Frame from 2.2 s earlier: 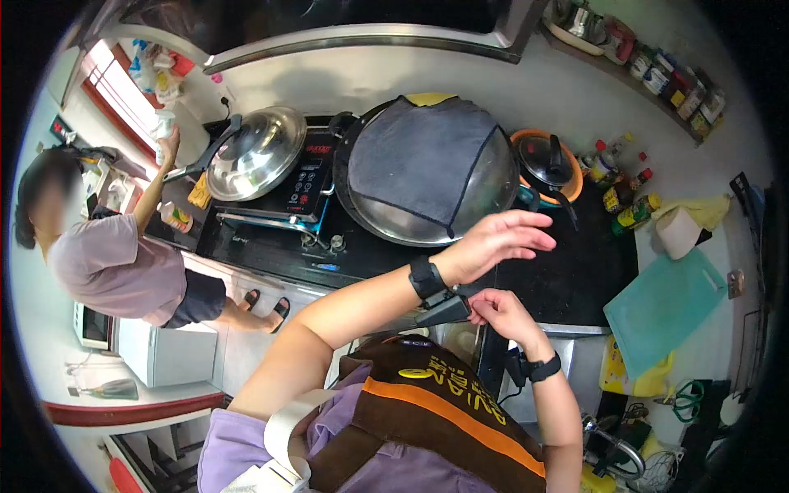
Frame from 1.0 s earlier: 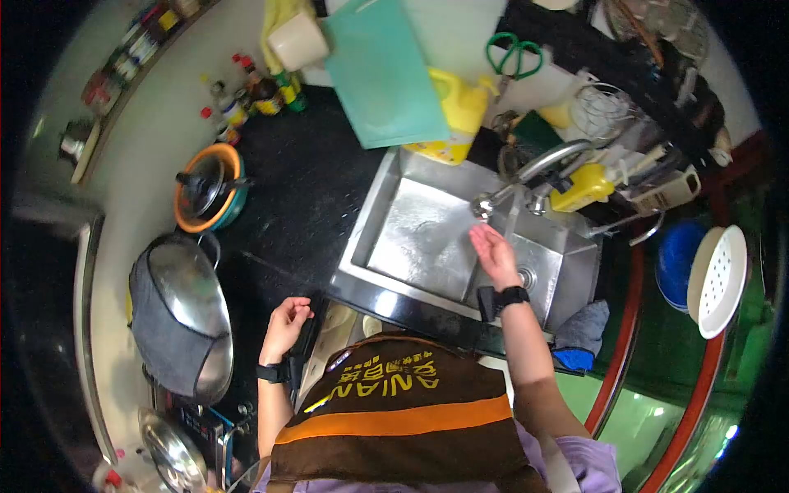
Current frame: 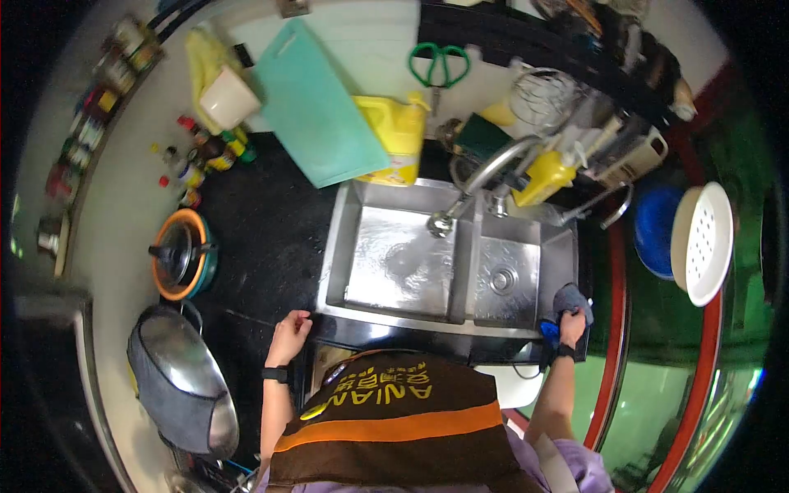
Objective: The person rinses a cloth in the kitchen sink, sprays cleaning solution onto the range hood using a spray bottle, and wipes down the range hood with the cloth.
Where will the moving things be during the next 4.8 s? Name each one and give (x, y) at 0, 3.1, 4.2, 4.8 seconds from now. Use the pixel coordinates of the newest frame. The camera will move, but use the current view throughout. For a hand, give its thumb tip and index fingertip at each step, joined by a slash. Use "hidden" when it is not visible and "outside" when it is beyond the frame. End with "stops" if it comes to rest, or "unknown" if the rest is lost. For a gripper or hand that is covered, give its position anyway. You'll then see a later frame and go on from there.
blue and gray cloth: (567, 308) hidden (359, 262) (345, 305)
left hand: (308, 319)/(305, 313) outside (325, 305)/(330, 300) (404, 262)/(408, 259)
right hand: (566, 310)/(575, 305) (347, 319)/(347, 312) (405, 283)/(404, 280) (427, 238)/(423, 245)

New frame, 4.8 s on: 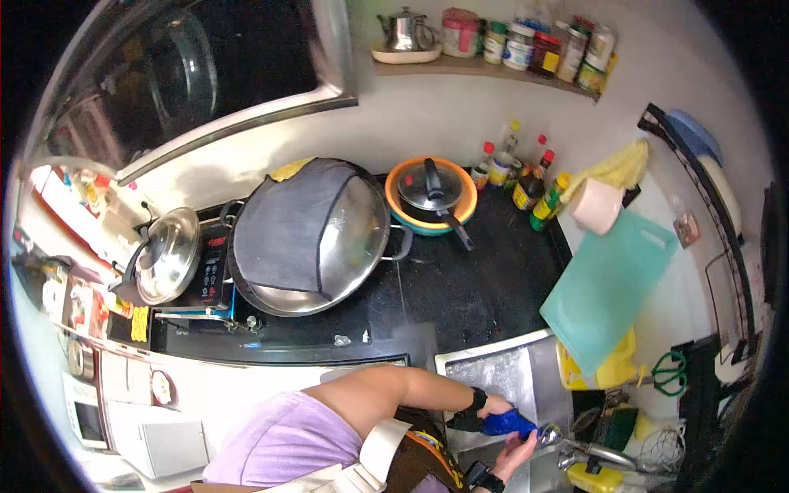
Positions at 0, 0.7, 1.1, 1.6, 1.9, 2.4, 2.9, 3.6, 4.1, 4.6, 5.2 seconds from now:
blue and gray cloth: (503, 423) (507, 424) (514, 420) (512, 430) (503, 425) (505, 416) (486, 426) (487, 413) (467, 367) (414, 338) (399, 342)
left hand: (510, 418)/(511, 418) (498, 437)/(498, 426) (515, 421)/(508, 428) (504, 439)/(501, 436) (490, 443)/(511, 423) (489, 428)/(501, 414) (473, 422)/(487, 415) (479, 366)/(485, 371) (434, 313)/(444, 300) (345, 384)/(348, 372) (214, 385)/(215, 388)
right hand: (537, 429)/(527, 426) (521, 414)/(518, 408) (540, 416)/(522, 403) (522, 408)/(522, 406) (512, 399)/(507, 407) (509, 398)/(512, 398) (510, 409)/(494, 413) (516, 437)/(509, 427) (498, 386)/(496, 388) (422, 379)/(430, 358) (418, 373)/(426, 360)

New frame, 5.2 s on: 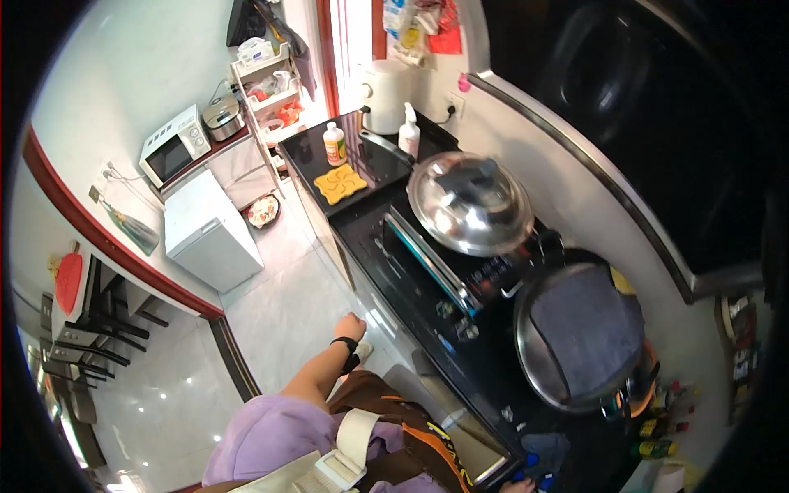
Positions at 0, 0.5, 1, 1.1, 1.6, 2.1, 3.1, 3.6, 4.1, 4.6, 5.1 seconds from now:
yellow sponge cloth: (339, 184) (339, 184) (344, 182) (345, 182) (329, 185) (299, 185) (306, 144) stops
white spray bottle: (409, 133) (409, 133) (409, 133) (409, 133) (409, 133) (409, 133) (409, 133) (399, 123) (387, 113) (334, 125) (372, 353)

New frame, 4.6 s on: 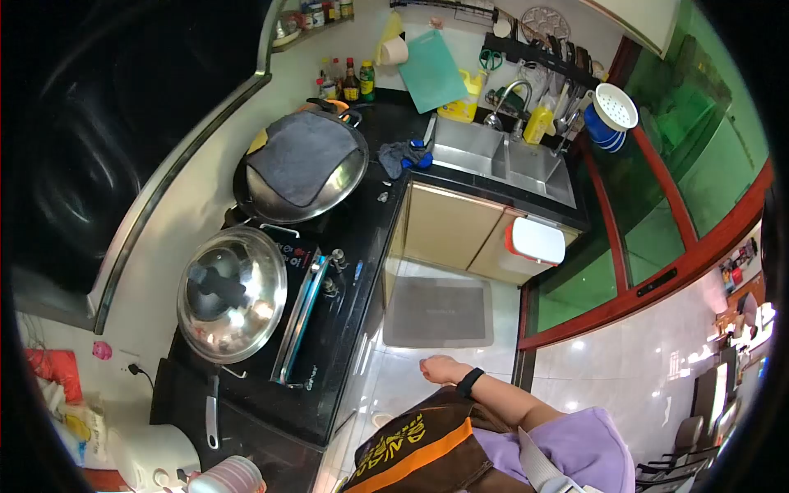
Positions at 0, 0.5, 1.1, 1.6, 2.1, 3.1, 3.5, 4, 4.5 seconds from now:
blue and gray cloth: (403, 157) (403, 157) (403, 157) (403, 157) (403, 157) (406, 140) (418, 171) (389, 218) (360, 230)
white spray bottle: (228, 477) (423, 265) (453, 167) (410, 106) (395, 118) stops
left hand: (218, 478)/(212, 482) (456, 283)/(418, 245) (465, 178)/(436, 141) (403, 186)/(392, 183) (416, 169)/(406, 168) (413, 156)/(407, 164) (406, 159)/(413, 158) (380, 211)/(380, 209) (357, 229)/(353, 225)
right hand: (426, 371)/(427, 367) (492, 294)/(486, 284) (445, 174)/(441, 160) (406, 97)/(402, 84) (386, 113)/(389, 101) (417, 137)/(416, 135) (419, 126)/(413, 120) (402, 124)/(402, 117) (405, 123)/(409, 111)

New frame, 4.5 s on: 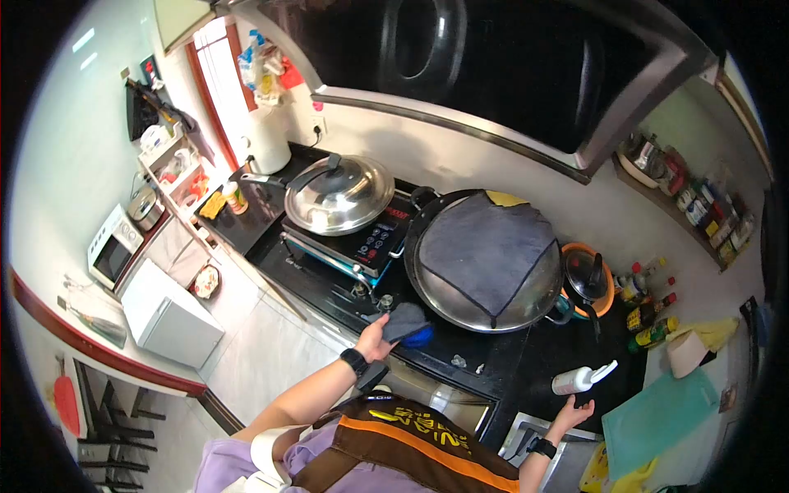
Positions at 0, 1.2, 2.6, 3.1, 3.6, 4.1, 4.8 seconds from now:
large steel wok lid: (488, 261) (488, 261) (488, 268) (523, 235) (532, 244) (497, 265) (478, 262)
gray towel with yellow corner: (486, 249) (486, 249) (487, 249) (530, 216) (539, 219) (495, 246) (479, 245)
left hand: (388, 312)/(401, 312) (323, 171)/(317, 167) (326, 171)/(317, 162) (318, 169)/(316, 166) (323, 170)/(316, 165) (328, 174)/(315, 168) (287, 213)/(288, 216)
right hand: (573, 394)/(592, 398) (499, 358)/(518, 347) (494, 225)/(504, 212) (537, 191)/(550, 180) (539, 198)/(548, 193) (503, 220)/(512, 216) (500, 230)/(513, 209)

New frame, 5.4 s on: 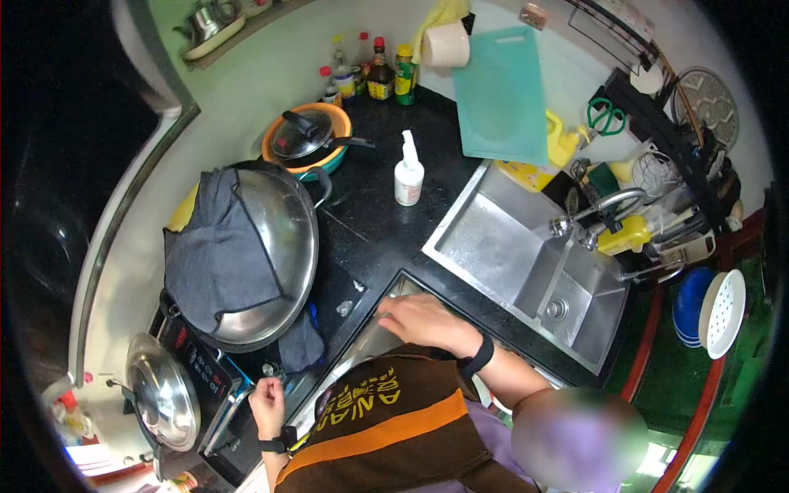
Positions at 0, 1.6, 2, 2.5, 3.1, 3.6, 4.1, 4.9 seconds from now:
white spray bottle: (408, 174) hidden (282, 196) (73, 247) (56, 277) hidden hidden hidden
left hand: (277, 379)/(278, 383) (384, 441)/(384, 441) (346, 431)/(351, 437) (289, 417)/(295, 419) (292, 445)/(297, 444) (286, 453)/(290, 450) (270, 473)/(278, 470) outside
right hand: (383, 320)/(389, 311) (376, 140)/(383, 118) (244, 163)/(229, 132) (25, 235)/(29, 203) unknown

